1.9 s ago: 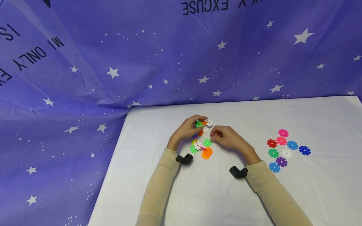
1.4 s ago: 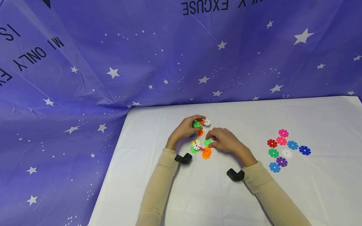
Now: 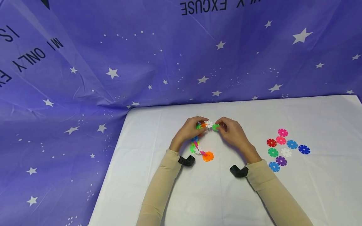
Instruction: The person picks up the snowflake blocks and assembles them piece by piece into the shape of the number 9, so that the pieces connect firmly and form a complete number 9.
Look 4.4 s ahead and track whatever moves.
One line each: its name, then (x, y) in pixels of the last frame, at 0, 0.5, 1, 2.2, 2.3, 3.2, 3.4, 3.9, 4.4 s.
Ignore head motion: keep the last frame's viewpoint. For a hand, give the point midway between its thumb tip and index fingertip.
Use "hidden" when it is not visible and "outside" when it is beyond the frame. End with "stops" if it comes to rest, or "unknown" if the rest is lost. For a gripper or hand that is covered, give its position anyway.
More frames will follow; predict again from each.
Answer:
green snowflake block: (215, 127) (216, 127) (216, 126) (214, 125) (209, 122) (203, 123) (204, 124) (207, 125) (209, 125)
white snowflake block: hidden hidden hidden hidden hidden (209, 131) (215, 126) stops
left hand: (207, 125) (208, 125) (208, 126) (210, 124) (205, 124) (200, 126) (202, 127) (205, 127) (206, 127)
right hand: (217, 127) (216, 127) (216, 126) (216, 123) (215, 125) (208, 132) (215, 127) (216, 123) (216, 123)

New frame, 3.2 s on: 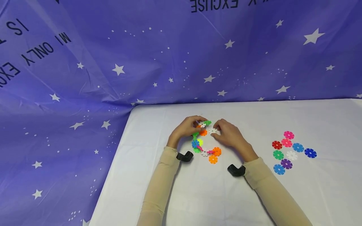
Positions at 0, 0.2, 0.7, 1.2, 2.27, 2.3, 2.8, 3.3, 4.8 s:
green snowflake block: (208, 123) (209, 124) (212, 125) (214, 125) (209, 123) (207, 123) (199, 123) (200, 124) (205, 126)
white snowflake block: (213, 131) (220, 126) (220, 123) (220, 124) (214, 121) (213, 120) (204, 120) (205, 121) (211, 125)
orange snowflake block: (204, 132) (204, 132) (204, 132) (204, 132) (204, 132) (204, 132) (205, 132) (208, 136) (219, 126)
right hand: (213, 131) (220, 127) (221, 123) (221, 123) (216, 122) (216, 123) (207, 136) (209, 137) (219, 126)

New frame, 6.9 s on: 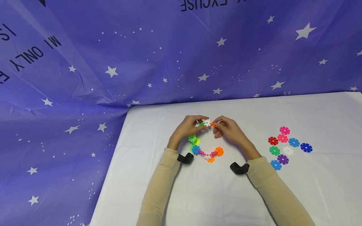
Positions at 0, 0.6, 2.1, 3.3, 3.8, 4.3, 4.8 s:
multicolored snowflake block chain: (195, 144) (195, 143) (192, 138) (191, 138) (198, 146) stops
green snowflake block: (201, 124) (203, 123) (191, 119) (190, 120) (201, 128) hidden hidden
white snowflake block: (206, 123) (208, 122) (195, 115) (194, 117) (206, 125) (209, 128) (197, 123)
orange snowflake block: (213, 124) (213, 124) (200, 114) (199, 116) (212, 124) (215, 127) (215, 128)
orange snowflake block: (210, 159) (210, 159) (210, 159) (213, 154) (223, 128) stops
left hand: (207, 123) (209, 123) (195, 115) (196, 116) (210, 127) (214, 129) (215, 127)
right hand: (213, 125) (214, 126) (211, 152) (215, 154) (223, 128) stops

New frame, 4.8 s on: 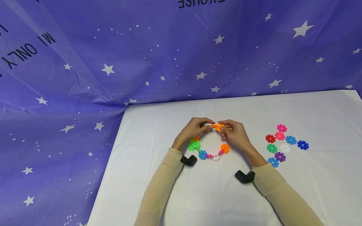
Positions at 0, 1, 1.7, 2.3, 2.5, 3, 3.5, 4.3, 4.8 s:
multicolored snowflake block chain: (197, 146) (183, 133) (183, 132) (185, 136) (188, 137) (193, 142) (195, 144) stops
white snowflake block: (195, 121) (175, 112) (177, 112) (184, 116) (188, 117) (193, 123) (199, 125) stops
orange snowflake block: (213, 126) (179, 110) (182, 110) (189, 115) (193, 116) (198, 121) (204, 125) stops
orange snowflake block: (219, 127) (184, 106) (187, 107) (195, 114) (198, 115) (204, 120) (209, 125) stops
green snowflake block: (191, 147) (191, 147) (194, 151) (197, 152) (200, 151) (216, 125) (217, 126) stops
left hand: (213, 126) (179, 110) (182, 111) (188, 116) (191, 117) (202, 121) (207, 125) stops
right hand: (219, 126) (192, 151) (196, 155) (195, 155) (198, 154) (214, 127) (215, 127) stops

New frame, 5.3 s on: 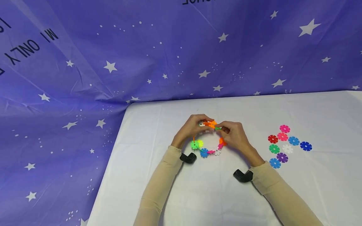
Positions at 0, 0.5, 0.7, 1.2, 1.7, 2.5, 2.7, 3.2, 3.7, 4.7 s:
orange snowflake block: (213, 124) (213, 125) (213, 125) (213, 123) (210, 121) (195, 119) (196, 121) (196, 121) (197, 123) (203, 124)
green snowflake block: (217, 129) (218, 129) (218, 129) (219, 125) (216, 123) (202, 119) (203, 121) (203, 121) (204, 122) (209, 124)
neon yellow snowflake block: (200, 144) (200, 144) (200, 144) (200, 144) (200, 144) (198, 140) (198, 141) (200, 140) (207, 132) (214, 125)
left hand: (212, 125) (213, 126) (213, 126) (213, 124) (209, 121) (194, 120) (196, 122) (197, 122) (198, 123) (207, 125)
right hand: (217, 130) (217, 130) (217, 130) (217, 126) (218, 124) (202, 142) (199, 143) (199, 142) (207, 131) (215, 123)

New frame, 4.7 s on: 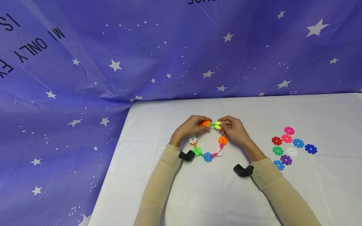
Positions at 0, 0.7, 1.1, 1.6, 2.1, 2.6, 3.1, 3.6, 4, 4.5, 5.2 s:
multicolored snowflake block chain: (199, 149) (201, 149) (195, 148) (191, 147) (192, 148) (200, 148) (201, 150) (206, 152) (207, 151) (211, 152) (213, 152)
green snowflake block: hidden (195, 136) (184, 135) (180, 137) (181, 137) (188, 137) (190, 138) (194, 144) (193, 145) (197, 149) (199, 149)
orange snowflake block: (206, 124) (206, 124) (189, 120) (184, 121) (185, 122) (195, 121) (197, 121) hidden hidden hidden hidden
green snowflake block: (212, 124) (212, 124) (194, 118) (189, 119) (190, 120) (201, 120) (202, 122) hidden hidden hidden hidden
neon yellow snowflake block: (217, 125) (218, 124) (198, 116) (193, 117) (195, 118) (206, 119) (207, 121) (206, 120) (202, 121) (204, 124) (205, 124)
red snowflake block: (193, 130) (193, 130) (193, 130) (194, 130) (200, 129) (213, 122) (214, 122) (212, 120) (208, 120) (211, 124) (212, 124)
left hand: (210, 125) (210, 125) (194, 119) (189, 120) (191, 121) (204, 119) (207, 121) (207, 120) (205, 122) (208, 126) (208, 126)
right hand: (218, 124) (218, 121) (211, 126) (193, 132) (201, 130) (215, 122) (215, 123) (217, 122) (218, 131) (217, 127) (216, 126)

